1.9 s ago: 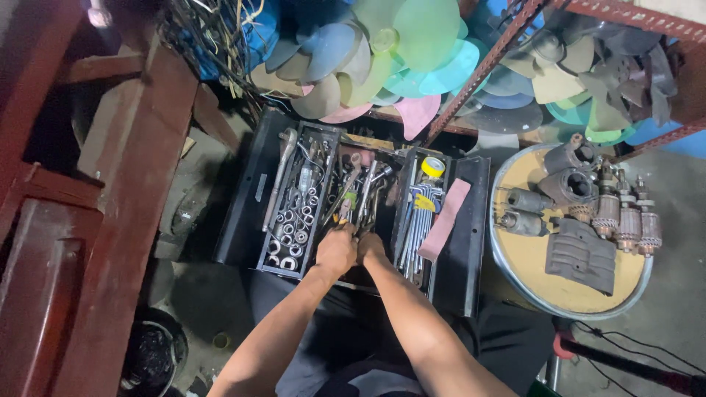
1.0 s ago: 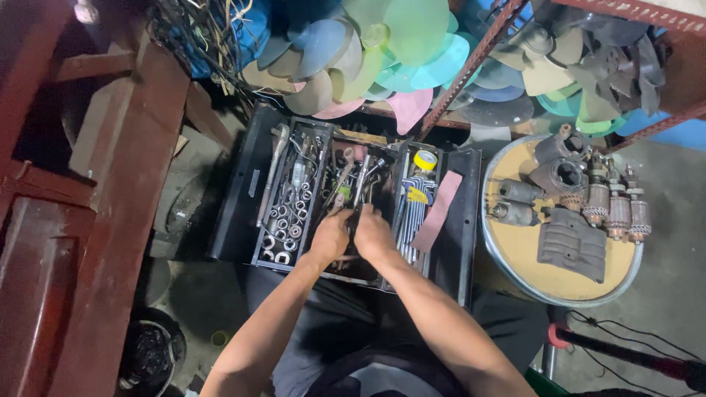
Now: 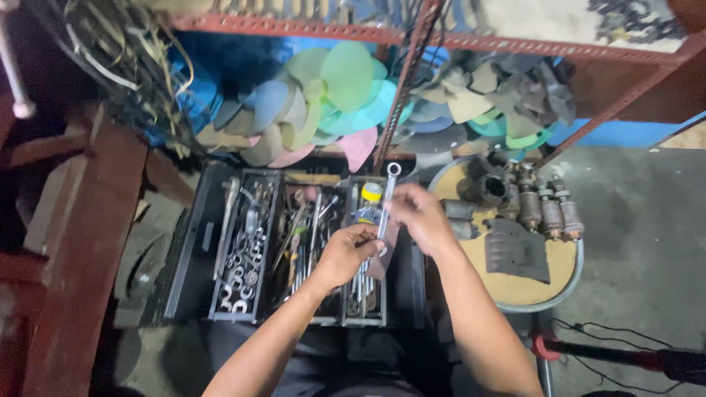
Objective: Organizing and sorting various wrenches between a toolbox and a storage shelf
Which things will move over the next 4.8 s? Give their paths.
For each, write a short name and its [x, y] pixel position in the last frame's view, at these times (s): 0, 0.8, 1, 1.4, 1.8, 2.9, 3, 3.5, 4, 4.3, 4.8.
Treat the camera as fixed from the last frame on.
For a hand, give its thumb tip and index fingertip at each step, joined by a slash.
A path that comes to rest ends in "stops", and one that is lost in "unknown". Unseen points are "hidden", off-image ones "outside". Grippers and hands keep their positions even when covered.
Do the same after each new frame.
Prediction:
shiny combination wrench: [387, 210] [497, 85] [507, 60] [508, 38] [491, 48] [500, 38] [500, 38] hidden hidden hidden hidden
left hand: [383, 246]/[384, 237] [485, 131]/[484, 115] [497, 106]/[492, 91] [493, 64]/[496, 63] [469, 67]/[476, 70] [470, 113]/[474, 105] [451, 133]/[456, 126] [361, 209]/[363, 203] [313, 257]/[315, 253] [308, 252]/[309, 243] [317, 268]/[302, 244]
right hand: [388, 206]/[390, 197] [492, 110]/[494, 100] [497, 83]/[499, 74] [501, 60]/[503, 50] [499, 61]/[496, 54] [491, 87]/[495, 80] [472, 109]/[476, 101] [379, 199]/[378, 192] [330, 263]/[330, 253] [325, 270]/[328, 267] [331, 270]/[329, 272]

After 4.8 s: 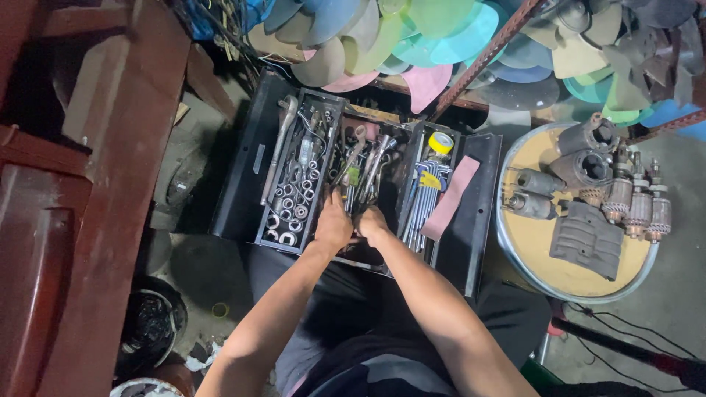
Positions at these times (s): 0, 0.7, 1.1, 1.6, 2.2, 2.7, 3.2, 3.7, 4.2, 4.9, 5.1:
hex key set in green holder: [351, 179] [351, 179] [351, 179] [351, 179] [363, 182] [427, 177] [434, 189] [444, 186] [436, 188] stops
long dull steel wrench: hidden hidden hidden [350, 171] [347, 169] [356, 175] [406, 184] [427, 198] [418, 193] stops
left hand: [347, 217]/[335, 189] [357, 216]/[352, 204] [355, 223]/[340, 204] [356, 208]/[339, 198] [351, 206]/[345, 204] [358, 213]/[348, 204] [403, 221]/[393, 211] [436, 247]/[421, 212] [416, 241]/[403, 222] [346, 206]/[334, 192] [354, 216]/[328, 192]
right hand: [357, 219]/[355, 220] [364, 193]/[366, 198] [355, 191]/[359, 198] [356, 203]/[357, 204] [357, 197]/[363, 205] [412, 209]/[430, 206] [423, 229]/[435, 221] [427, 208]/[438, 205] [426, 214]/[439, 204] [385, 194]/[378, 180] [362, 197]/[366, 191]

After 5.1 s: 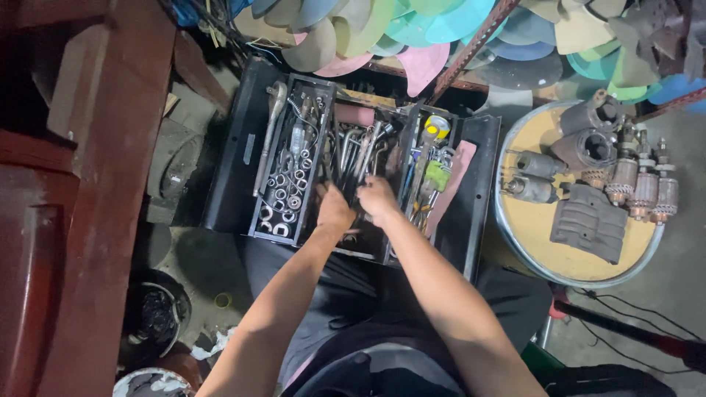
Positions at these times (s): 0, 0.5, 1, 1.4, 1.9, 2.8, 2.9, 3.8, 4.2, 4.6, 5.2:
rusty T-handle wrench: hidden hidden hidden hidden hidden [377, 153] [381, 160] [378, 161] [399, 140] [463, 156] [448, 168]
left hand: [354, 207]/[328, 184] [347, 212]/[342, 192] [357, 221]/[351, 196] [341, 199]/[342, 198] [344, 204]/[345, 193] [340, 201]/[341, 196] [338, 201]/[335, 194] [354, 228]/[351, 230] [337, 172]/[345, 184] [342, 204]/[334, 195] [354, 211]/[345, 201]
right hand: [362, 188]/[366, 182] [360, 196]/[367, 193] [349, 183]/[356, 182] [369, 166]/[374, 165] [371, 184]/[374, 185] [366, 178]/[377, 172] [367, 182]/[388, 172] [368, 171]/[378, 161] [394, 135]/[396, 125] [462, 152]/[463, 137] [451, 164]/[457, 160]

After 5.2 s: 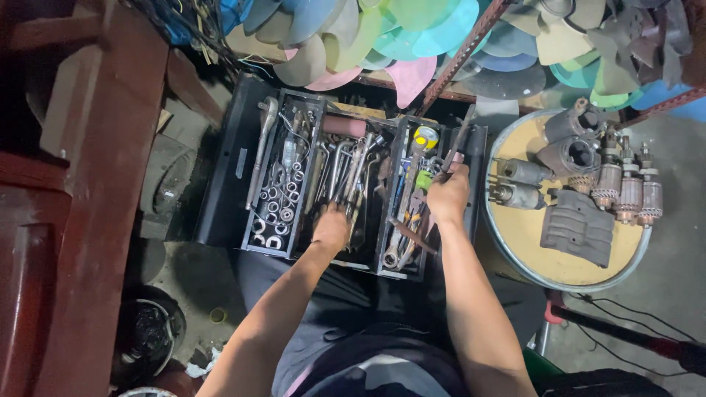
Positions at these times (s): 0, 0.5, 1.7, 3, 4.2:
rusty T-handle wrench: [441, 176] [436, 186] [440, 182] [452, 191] [452, 191]
chrome L-shaped socket wrench: hidden hidden hidden [360, 172] [333, 174]
left hand: [349, 221]/[340, 211] [352, 214]/[346, 204] [353, 215]/[348, 219] [345, 205]/[345, 206] [329, 193]/[324, 189]
right hand: [444, 173]/[450, 169] [436, 181]/[444, 176] [427, 180]/[448, 170] [331, 202]/[335, 198] [351, 206]/[352, 200]

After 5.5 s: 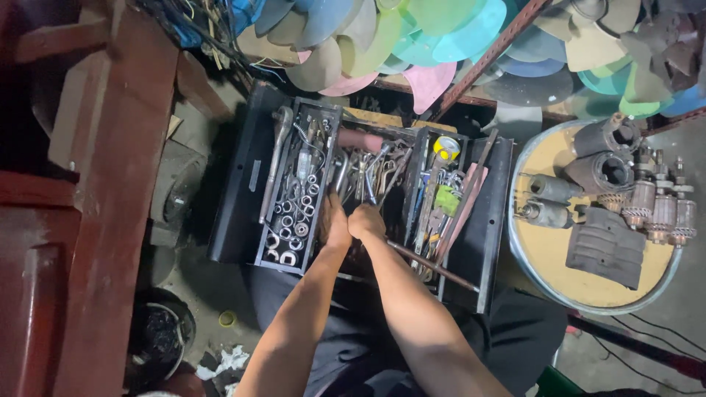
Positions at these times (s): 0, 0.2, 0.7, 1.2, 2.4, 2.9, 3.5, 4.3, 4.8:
left hand: [338, 204]/[333, 190] [336, 201]/[333, 195] [340, 196]/[335, 191] [343, 202]/[338, 194] [351, 217]/[346, 206] [350, 228]/[351, 230] [352, 218]/[349, 214] [357, 248]/[340, 233] [328, 218]/[337, 230]
right hand: [357, 210]/[368, 210] [351, 215]/[368, 205] [347, 210]/[371, 208] [342, 200]/[350, 206] [353, 205]/[358, 213] [358, 212]/[363, 214] [373, 218]/[380, 213] [363, 205]/[364, 199] [337, 203]/[330, 206]

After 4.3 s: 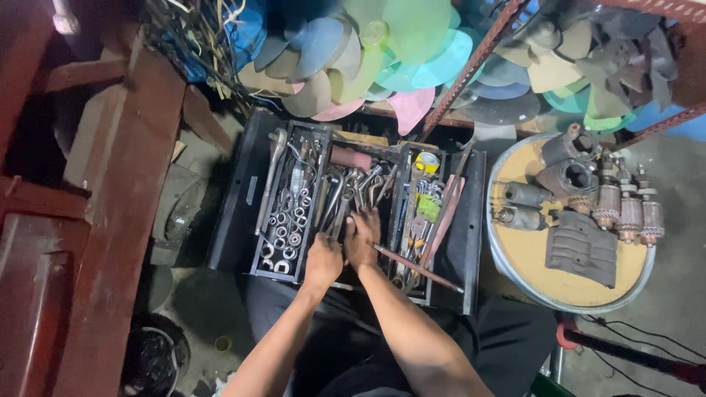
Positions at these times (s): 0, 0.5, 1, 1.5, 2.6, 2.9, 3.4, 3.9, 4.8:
slim silver combination wrench: [340, 217] [336, 208] [425, 165] [561, 88] [616, 0] [601, 8] [610, 3] [609, 2] outside
left hand: [346, 260]/[329, 246] [315, 225]/[324, 236] [401, 203]/[402, 197] [511, 151]/[511, 125] [555, 59]/[555, 60] [558, 55]/[561, 51] [558, 55]/[560, 53] [557, 56]/[559, 52] [520, 92]/[531, 80]
right hand: [348, 217]/[349, 212] [322, 210]/[315, 213] [400, 183]/[399, 181] [519, 122]/[519, 118] [586, 32]/[583, 30] [583, 36]/[580, 29] [598, 34]/[587, 27] [594, 36]/[582, 33] [531, 105]/[538, 94]

